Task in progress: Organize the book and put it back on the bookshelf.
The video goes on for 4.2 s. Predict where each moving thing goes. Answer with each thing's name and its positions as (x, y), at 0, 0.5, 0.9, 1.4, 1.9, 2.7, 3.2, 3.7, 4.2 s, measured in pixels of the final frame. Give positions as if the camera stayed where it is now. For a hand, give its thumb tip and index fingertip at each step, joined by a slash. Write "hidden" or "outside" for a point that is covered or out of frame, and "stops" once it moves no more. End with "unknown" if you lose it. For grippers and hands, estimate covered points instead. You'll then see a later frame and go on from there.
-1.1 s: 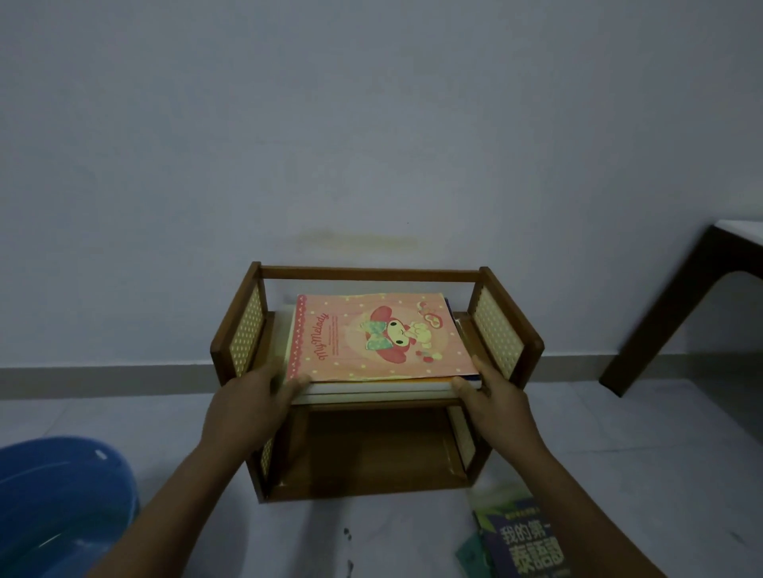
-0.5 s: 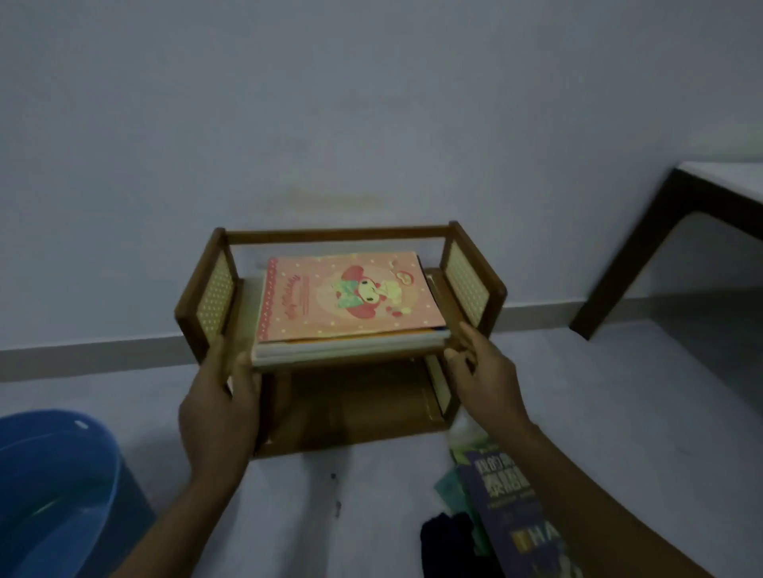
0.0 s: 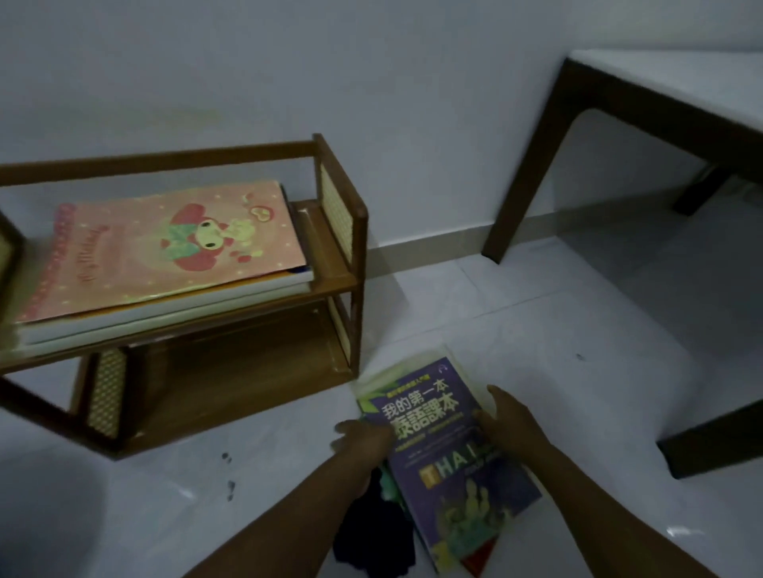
book stack with purple Thai textbook: (446, 459) (450, 461) (469, 444) (314, 398) (178, 488) (155, 503) (184, 476) (195, 483) (199, 482)
left hand: (395, 423)/(371, 431) (401, 422)/(373, 431) (421, 405)/(383, 394) (244, 381)/(191, 353) (117, 503)/(58, 461) (27, 548)/(63, 447) (145, 480)/(119, 442) (116, 534)/(103, 517) (127, 541)/(122, 538)
right hand: (462, 407)/(489, 388) (453, 416)/(462, 406) (485, 410)/(480, 390) (364, 392)/(366, 361) (261, 477)/(257, 452) (252, 485)/(248, 456) (263, 488)/(297, 426) (294, 464)/(293, 434) (304, 469)/(300, 438)

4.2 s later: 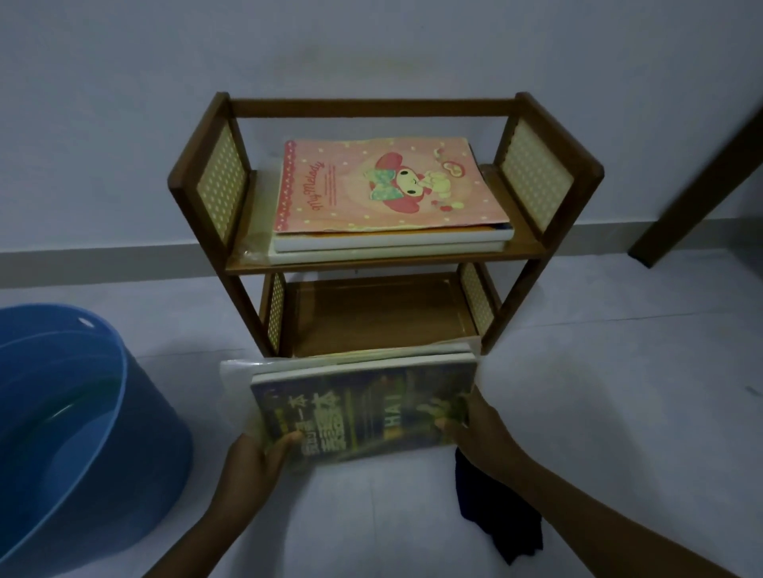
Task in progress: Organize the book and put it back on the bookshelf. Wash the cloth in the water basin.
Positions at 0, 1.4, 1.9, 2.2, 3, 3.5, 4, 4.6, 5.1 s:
book stack with purple Thai textbook: (364, 403) (391, 292) (390, 296) (392, 295) (291, 332) stops
dark navy cloth: (498, 509) (498, 509) (498, 509) (498, 509) (470, 459) (463, 395) (494, 339) (388, 364) (26, 467)
left hand: (298, 436)/(297, 432) (341, 373)/(325, 314) (331, 356)/(321, 330) (332, 362)/(319, 332) (453, 427)/(433, 414) (488, 414)/(465, 386) (487, 360)/(483, 317) (367, 329)/(380, 301) outside
right hand: (446, 419)/(445, 390) (438, 368)/(445, 313) (444, 346)/(455, 309) (446, 350)/(446, 313) (464, 438)/(457, 418) (482, 352)/(479, 345) (499, 262)/(497, 196) (385, 296)/(393, 269) outside

